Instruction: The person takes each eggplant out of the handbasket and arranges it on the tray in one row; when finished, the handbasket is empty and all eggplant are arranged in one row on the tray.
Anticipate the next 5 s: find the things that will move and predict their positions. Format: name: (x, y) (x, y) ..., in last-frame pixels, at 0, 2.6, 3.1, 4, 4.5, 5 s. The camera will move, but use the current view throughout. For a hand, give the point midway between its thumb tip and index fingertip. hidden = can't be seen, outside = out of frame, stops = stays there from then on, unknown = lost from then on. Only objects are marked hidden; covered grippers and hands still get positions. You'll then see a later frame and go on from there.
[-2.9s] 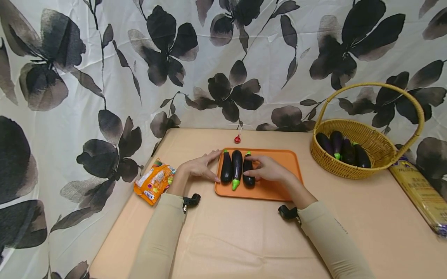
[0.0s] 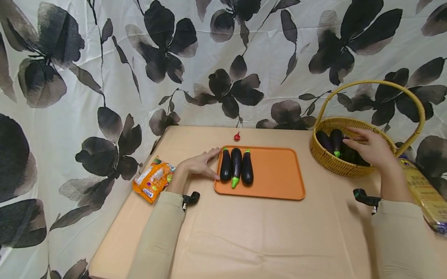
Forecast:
dark eggplant with small green stem: (362, 159) hidden hidden (354, 133) (339, 133) (320, 136)

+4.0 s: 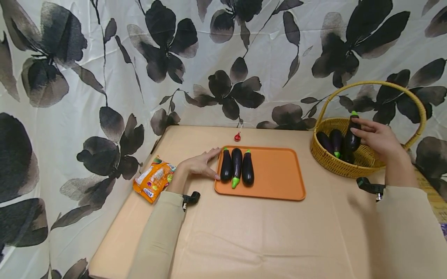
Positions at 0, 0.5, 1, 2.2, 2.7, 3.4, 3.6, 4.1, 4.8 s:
dark eggplant with small green stem: (353, 133) (339, 133) (321, 136) (281, 148) (269, 159) (262, 169) stops
right hand: (353, 123) (340, 125) (322, 129) (279, 143) (264, 155) (257, 163) stops

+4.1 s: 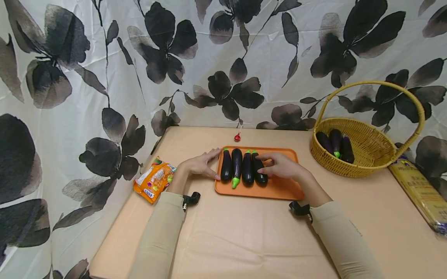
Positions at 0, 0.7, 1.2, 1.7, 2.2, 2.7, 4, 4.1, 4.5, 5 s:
right hand: (256, 166) (255, 165) (256, 166) (260, 157) (284, 137) (303, 131) (338, 135) (340, 135) (345, 138) (346, 142)

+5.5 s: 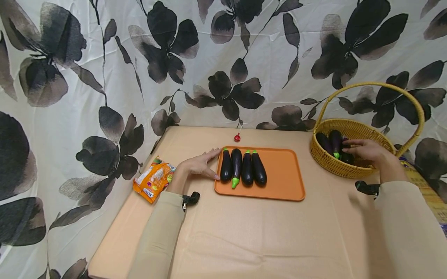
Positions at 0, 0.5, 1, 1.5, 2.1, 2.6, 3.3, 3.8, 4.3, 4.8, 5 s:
dark eggplant with purple stem: (347, 152) (347, 152) (347, 150) (346, 146) (347, 132) (337, 131) (319, 133) (299, 141) (287, 152) (281, 159) (279, 160)
right hand: (345, 147) (345, 146) (345, 145) (343, 142) (342, 126) (333, 125) (316, 129) (294, 138) (281, 150) (274, 157) (273, 159)

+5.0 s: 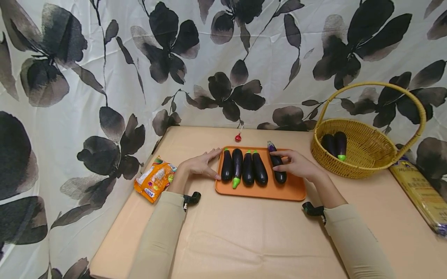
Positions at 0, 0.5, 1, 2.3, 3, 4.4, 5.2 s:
right hand: (272, 161) (269, 163) (267, 164) (266, 164) (279, 146) (332, 135) (343, 134)

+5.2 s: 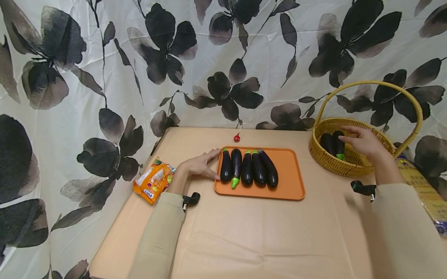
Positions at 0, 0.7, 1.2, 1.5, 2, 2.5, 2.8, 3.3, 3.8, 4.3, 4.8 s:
dark eggplant with large green stem: (339, 144) (338, 140) (338, 138) (339, 139) (342, 140) (344, 138) (345, 131) (337, 121) (329, 123) (317, 127) (300, 139)
right hand: (341, 131) (341, 135) (337, 136) (337, 137) (341, 139) (343, 137) (345, 127) (335, 117) (329, 121) (317, 126) (298, 137)

